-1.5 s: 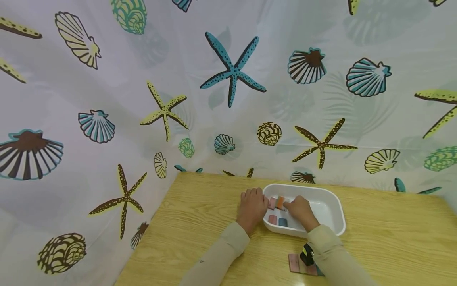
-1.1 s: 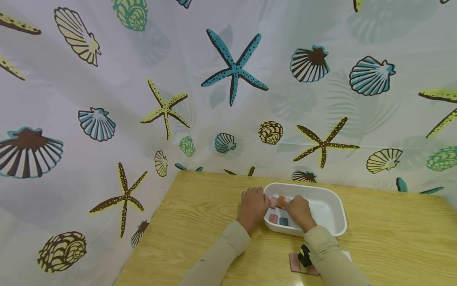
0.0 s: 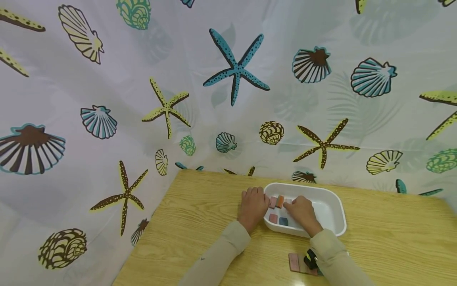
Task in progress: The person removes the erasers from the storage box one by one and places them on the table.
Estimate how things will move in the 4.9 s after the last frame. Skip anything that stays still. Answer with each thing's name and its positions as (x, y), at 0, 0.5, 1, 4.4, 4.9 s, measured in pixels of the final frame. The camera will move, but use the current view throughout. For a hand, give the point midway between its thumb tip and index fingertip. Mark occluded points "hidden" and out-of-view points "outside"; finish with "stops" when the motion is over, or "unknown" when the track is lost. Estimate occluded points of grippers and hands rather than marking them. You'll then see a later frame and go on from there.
white eraser: (288, 201) (293, 204) (305, 216) (333, 283) (333, 283)
right hand: (287, 202) (292, 203) (303, 214) (327, 267) (308, 230)

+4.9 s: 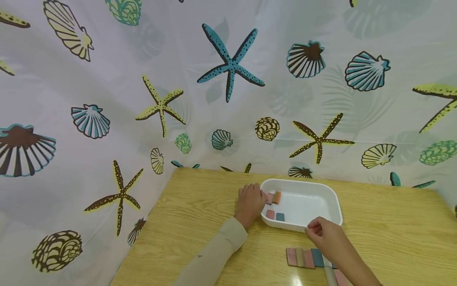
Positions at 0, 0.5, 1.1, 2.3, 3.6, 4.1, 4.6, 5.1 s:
blue eraser: (280, 217) (280, 217) (280, 217) (279, 217) (303, 219) (319, 232) (326, 253) (323, 273)
right hand: (304, 225) (289, 211) (284, 214) (280, 210) (301, 213) (317, 226) (322, 245) (319, 261)

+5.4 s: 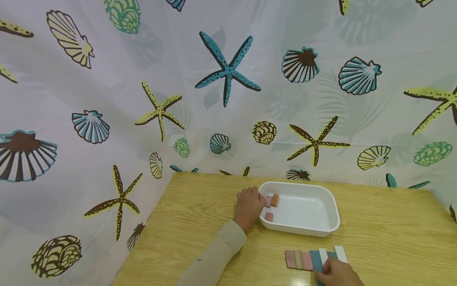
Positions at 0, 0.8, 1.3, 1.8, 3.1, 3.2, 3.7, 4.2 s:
right hand: (316, 267) (313, 269) (314, 270) (314, 269) (284, 206) (283, 204) (278, 202) (276, 201)

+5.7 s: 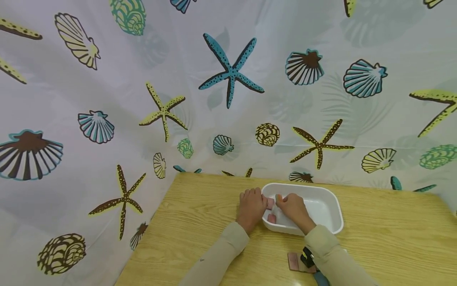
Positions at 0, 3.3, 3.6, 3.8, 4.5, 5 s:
orange eraser: (278, 199) (313, 280) stops
right hand: (279, 200) (309, 280) (309, 275) (308, 263) (285, 216) (277, 214)

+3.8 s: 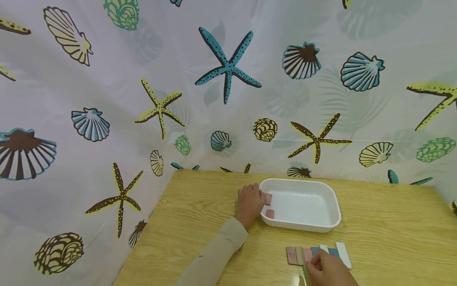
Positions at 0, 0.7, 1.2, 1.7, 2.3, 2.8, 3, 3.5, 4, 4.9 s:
salmon pink eraser: (270, 214) (270, 214) (270, 214) (269, 214) (267, 212) (269, 210) (272, 207) (278, 210) (282, 232) (292, 262)
right hand: (306, 257) (284, 211) (276, 210) (270, 209) (268, 208) (270, 206) (272, 205) (278, 205) (282, 226) (291, 258)

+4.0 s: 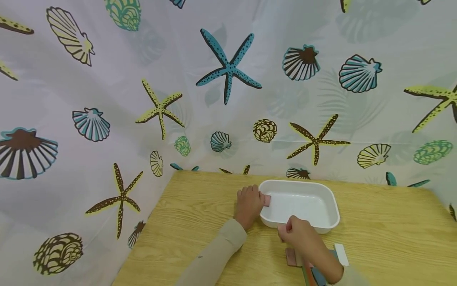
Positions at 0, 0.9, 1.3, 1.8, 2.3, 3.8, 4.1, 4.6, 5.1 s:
salmon pink eraser: (282, 232) (292, 262) (294, 271) stops
right hand: (282, 226) (291, 258) (292, 266) (292, 265) (297, 237) (268, 198) stops

